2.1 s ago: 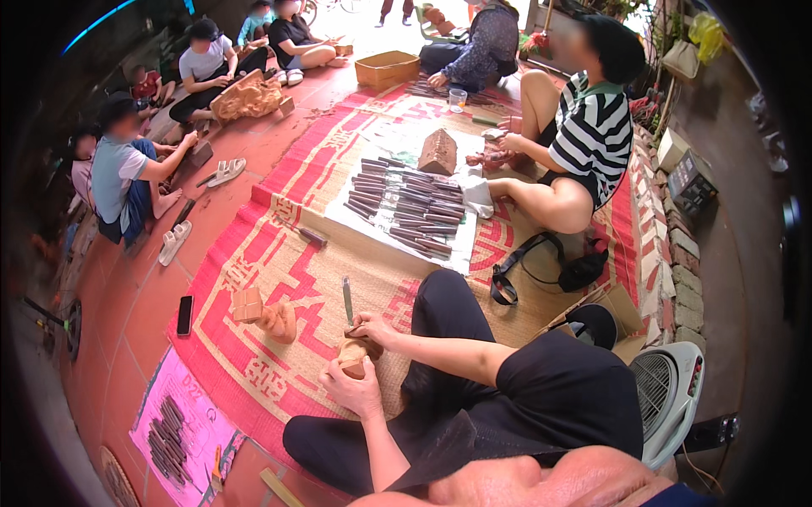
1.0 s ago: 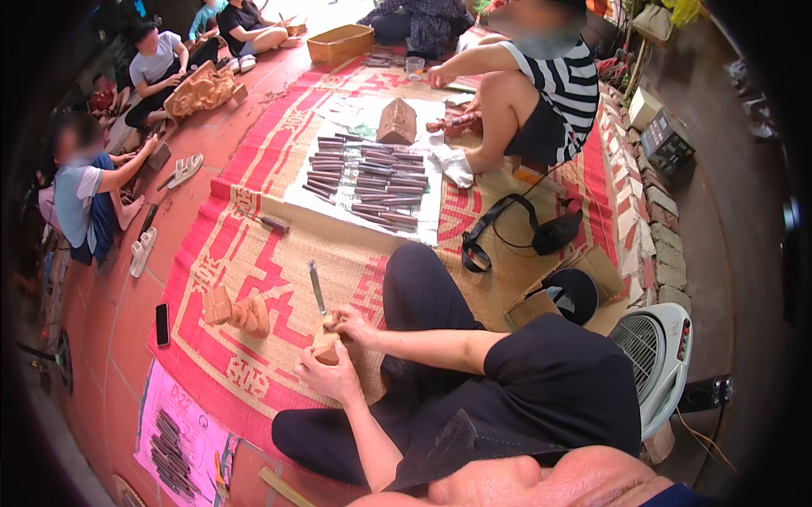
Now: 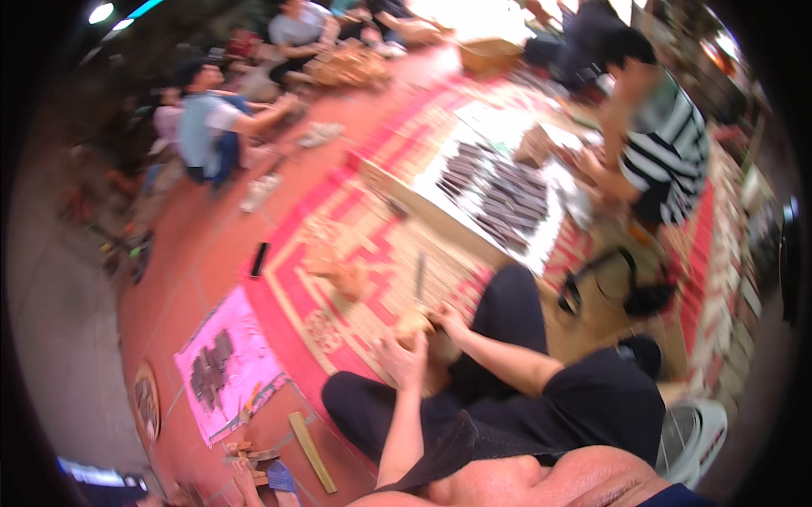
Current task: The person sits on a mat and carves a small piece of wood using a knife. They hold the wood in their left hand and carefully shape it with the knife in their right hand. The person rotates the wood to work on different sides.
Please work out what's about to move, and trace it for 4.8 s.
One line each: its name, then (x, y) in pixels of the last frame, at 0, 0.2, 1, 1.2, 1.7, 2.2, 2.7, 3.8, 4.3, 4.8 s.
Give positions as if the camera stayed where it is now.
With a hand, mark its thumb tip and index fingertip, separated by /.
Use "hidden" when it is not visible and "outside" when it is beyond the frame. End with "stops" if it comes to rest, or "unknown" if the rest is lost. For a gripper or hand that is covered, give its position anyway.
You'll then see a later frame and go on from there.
small pale carved wooden figurine: (411, 328) (406, 322) (405, 322) (395, 321) (387, 320) (400, 328) (409, 331) stops
small dark piece of sandpaper: (434, 321) (431, 316) (429, 310) (413, 311) (404, 314) (420, 311) (422, 325) (425, 307) (422, 308) (431, 317)
left hand: (419, 332)/(391, 328) (415, 329)/(388, 324) (411, 334)/(384, 331) (398, 327)/(376, 330) (388, 333)/(359, 326) (422, 353)/(387, 337) (433, 359)/(407, 340) (431, 360)/(421, 340) stops
right hand: (428, 313)/(433, 311) (422, 308)/(428, 303) (420, 306)/(423, 306) (412, 301)/(412, 298) (403, 306)/(403, 299) (420, 308)/(421, 304) (421, 322)/(429, 320) (423, 309)/(430, 306) stops

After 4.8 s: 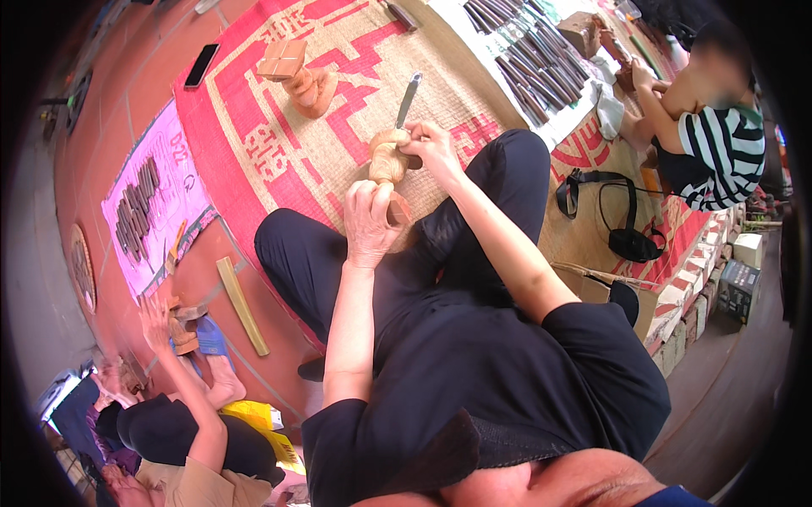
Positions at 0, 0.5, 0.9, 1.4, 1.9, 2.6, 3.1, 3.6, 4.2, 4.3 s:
small pale carved wooden figurine: (388, 169) (389, 168) (385, 167) (389, 166) (386, 165) (385, 161) (382, 163) (383, 161) (373, 164) (371, 165)
small dark piece of sandpaper: (410, 156) (407, 156) (397, 154) (395, 141) (386, 137) (398, 151) (395, 159) (386, 165) (369, 160) (367, 160)
left hand: (400, 210)/(392, 184) (404, 209)/(396, 184) (396, 209)/(389, 184) (399, 204)/(389, 180) (398, 203)/(382, 177) (396, 203)/(382, 176) (395, 201)/(381, 174) (394, 195)/(370, 169) (387, 187)/(352, 163) (387, 186)/(351, 162)
right hand: (398, 145)/(409, 143) (396, 147)/(405, 142) (390, 148)/(397, 138) (395, 141)/(402, 136) (387, 136)/(396, 128) (391, 145)/(400, 138) (391, 157)/(402, 156) (382, 165)/(391, 160) (363, 161)/(372, 152) (362, 163)/(371, 153)

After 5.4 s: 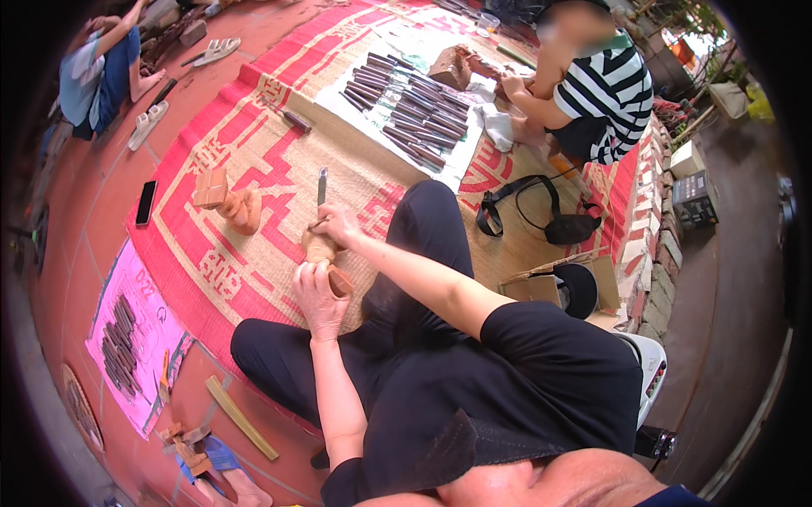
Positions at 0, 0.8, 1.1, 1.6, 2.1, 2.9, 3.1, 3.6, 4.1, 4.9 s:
small dark piece of sandpaper: (316, 228) (333, 240) (337, 242) (339, 250) (334, 254) (339, 248) (338, 236) (339, 245) (337, 252) (332, 250)
right hand: (310, 232)/(319, 226) (329, 241)/(338, 236) (334, 237)/(343, 235) (337, 247)/(346, 242) (333, 249)/(342, 244) (336, 247)/(345, 241) (334, 239)/(342, 233) (334, 243)/(341, 239) (335, 250)/(345, 247) (331, 249)/(340, 245)

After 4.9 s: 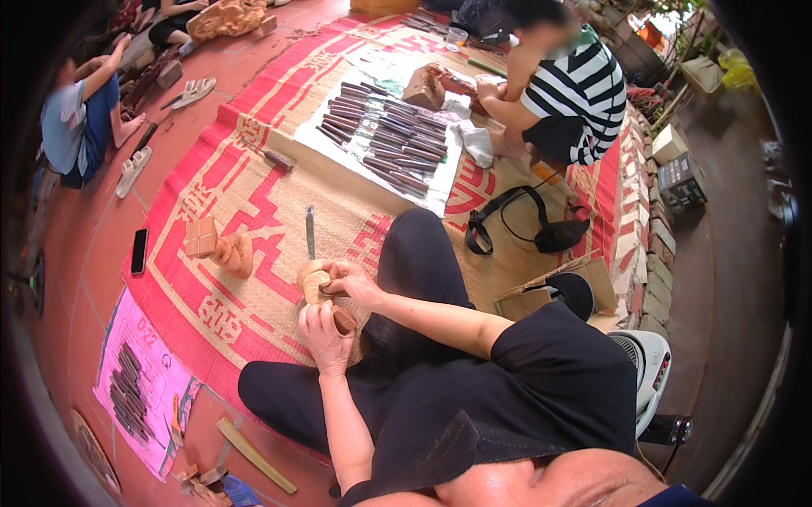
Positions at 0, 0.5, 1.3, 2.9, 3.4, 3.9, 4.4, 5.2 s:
small pale carved wooden figurine: (317, 292) (319, 292) (321, 292) (308, 313) (318, 313) (329, 310) (332, 303) (336, 302)
small dark piece of sandpaper: (327, 286) (327, 277) (330, 289) (308, 296) (320, 296) (330, 293) (345, 280) (351, 279)
left hand: (345, 319)/(329, 302) (345, 321)/(329, 302) (346, 317)/(327, 300) (330, 314)/(286, 310) (341, 317)/(298, 308) (355, 319)/(314, 306) (360, 322)/(321, 307) (365, 322)/(329, 307)
right hand: (326, 286)/(335, 281) (324, 280)/(335, 275) (326, 288)/(336, 285) (305, 300)/(314, 289) (319, 297)/(324, 288) (328, 287)/(328, 280) (337, 276)/(343, 271) (337, 275)/(347, 270)

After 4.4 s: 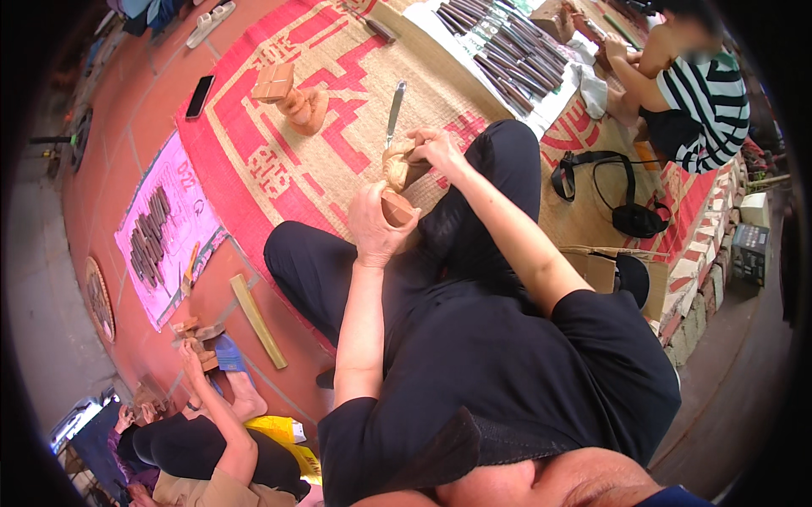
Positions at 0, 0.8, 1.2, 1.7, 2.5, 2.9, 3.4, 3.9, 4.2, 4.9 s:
small dark piece of sandpaper: (416, 165) (423, 165) (421, 166) (409, 170) (405, 171) (415, 163) (400, 172) (395, 173) (398, 176) (414, 162)
left hand: (419, 211)/(384, 182) (424, 214)/(394, 185) (428, 217)/(401, 187) (424, 215)/(396, 187) (421, 213)/(391, 184) (419, 210)/(386, 182) (417, 209)/(382, 179) (416, 209)/(382, 180) (417, 208)/(383, 180) (422, 213)/(391, 183)
right hand: (409, 158)/(417, 155) (410, 157)/(422, 155) (409, 160)/(419, 155) (405, 169)/(415, 164) (398, 171)/(410, 164) (401, 156)/(407, 151) (397, 171)/(406, 165) (396, 168)/(402, 163) (392, 175)/(400, 171) (403, 160)/(406, 156)

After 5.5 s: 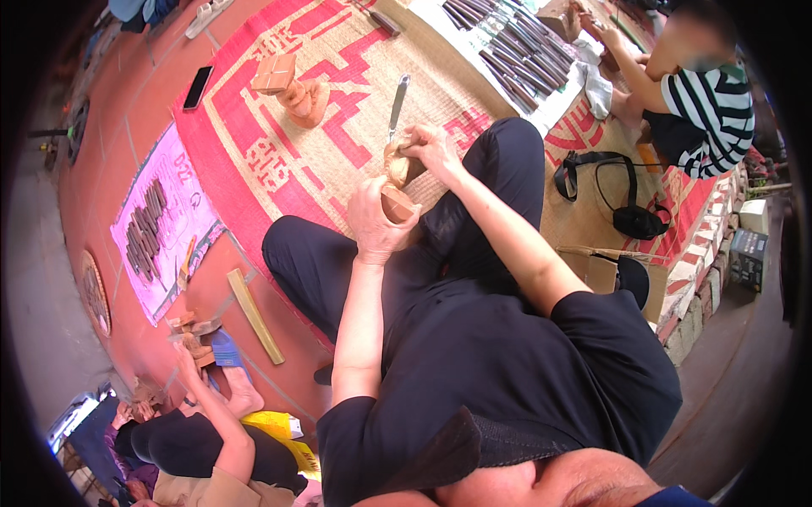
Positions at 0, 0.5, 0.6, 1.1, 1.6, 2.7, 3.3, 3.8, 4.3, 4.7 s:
small pale carved wooden figurine: (397, 180) (400, 178) (400, 183) (399, 184) (404, 178) (395, 180) (397, 181) (389, 181) (378, 177) (374, 179)
small dark piece of sandpaper: (411, 161) (416, 160) (402, 167) (401, 173) (420, 162) (411, 163) (404, 169) (407, 165) (396, 161) (385, 161)
left hand: (421, 207)/(386, 176) (422, 208)/(390, 178) (422, 207)/(389, 177) (423, 209)/(392, 178) (423, 210)/(392, 178) (419, 204)/(382, 174) (418, 205)/(382, 175) (412, 201)/(374, 174) (400, 195)/(353, 173) (395, 193)/(356, 171)
right hand: (404, 152)/(410, 147) (400, 151)/(408, 145) (395, 162)/(401, 155) (395, 164)/(406, 159) (402, 150)/(411, 144) (402, 157)/(413, 153) (397, 168)/(410, 160) (397, 154)/(411, 150) (385, 157)/(396, 151) (373, 159)/(387, 152)

